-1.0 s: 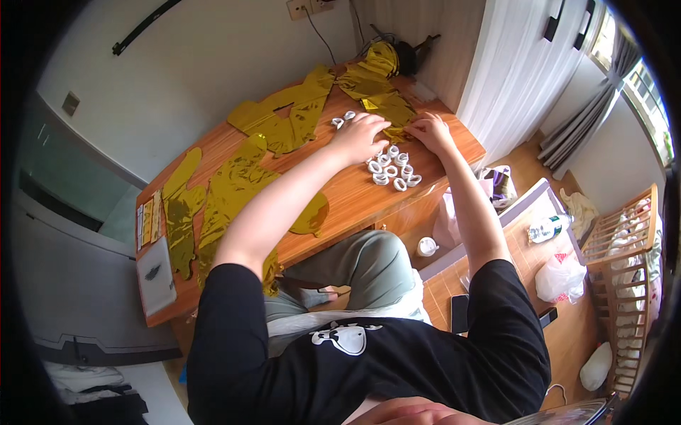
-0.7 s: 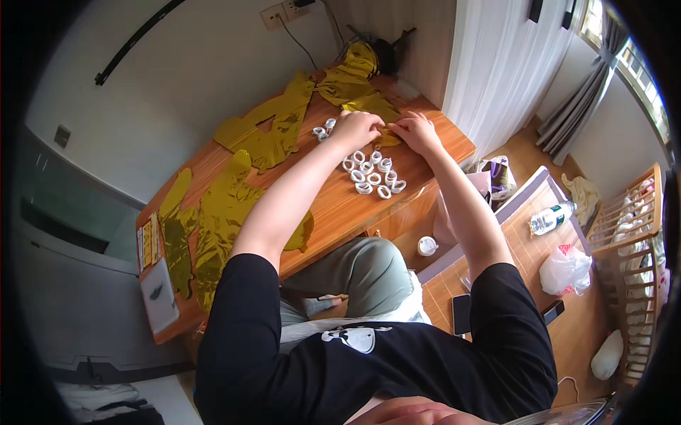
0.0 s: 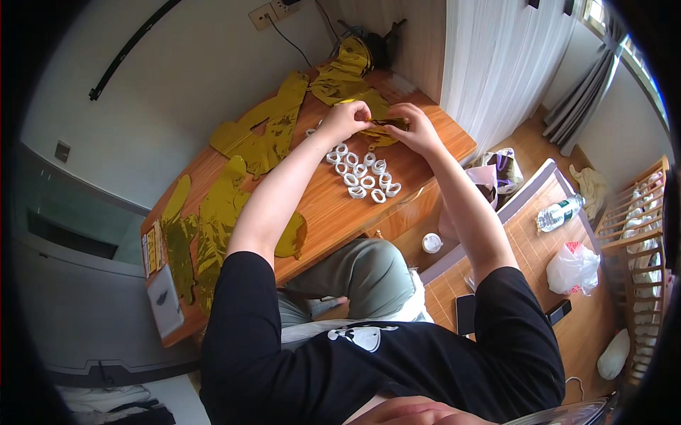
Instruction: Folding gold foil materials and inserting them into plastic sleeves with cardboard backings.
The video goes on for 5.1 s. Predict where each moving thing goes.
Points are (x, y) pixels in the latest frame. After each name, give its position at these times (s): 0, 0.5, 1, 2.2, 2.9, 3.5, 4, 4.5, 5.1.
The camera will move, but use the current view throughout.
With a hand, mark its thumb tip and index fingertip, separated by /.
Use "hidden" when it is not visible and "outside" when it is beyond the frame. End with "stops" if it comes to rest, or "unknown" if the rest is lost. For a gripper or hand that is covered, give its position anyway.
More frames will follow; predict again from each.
long gold foil balloon: (356, 97) (353, 94) (356, 94) (344, 35) (512, 90) (605, 344) (570, 299) (574, 323) (392, 351)
crumpled gold foil balloon: (353, 55) (353, 55) (353, 55) (353, 55) (353, 55) (377, 101) (379, 96) (370, 85) (357, 93)
left hand: (374, 126)/(367, 120) (375, 127)/(370, 117) (370, 122)/(370, 117) (381, 130)/(366, 111) (358, 93)/(332, 85) (380, 85)/(366, 72) (374, 68)/(369, 62) (327, 63)/(321, 70) (374, 261)/(437, 311)
right hand: (386, 127)/(391, 119) (391, 125)/(391, 121) (390, 125)/(395, 122) outside unknown

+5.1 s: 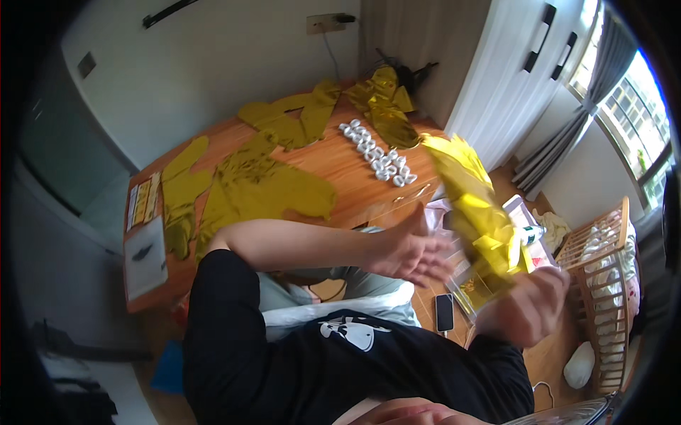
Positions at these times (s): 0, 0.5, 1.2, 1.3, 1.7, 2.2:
long gold foil balloon: (476, 210) (299, 294) (348, 275) (343, 278) (297, 257) (249, 193)
left hand: (422, 199)/(454, 256) (292, 250)/(341, 230) (328, 257)/(373, 260) (300, 256)/(355, 252) (270, 264)/(269, 233) (222, 173)/(208, 151)
right hand: (500, 285)/(510, 282) (367, 376)/(354, 352) (363, 239)/(357, 222) (364, 235)/(365, 216) (340, 210)/(341, 194) (273, 119)/(279, 113)

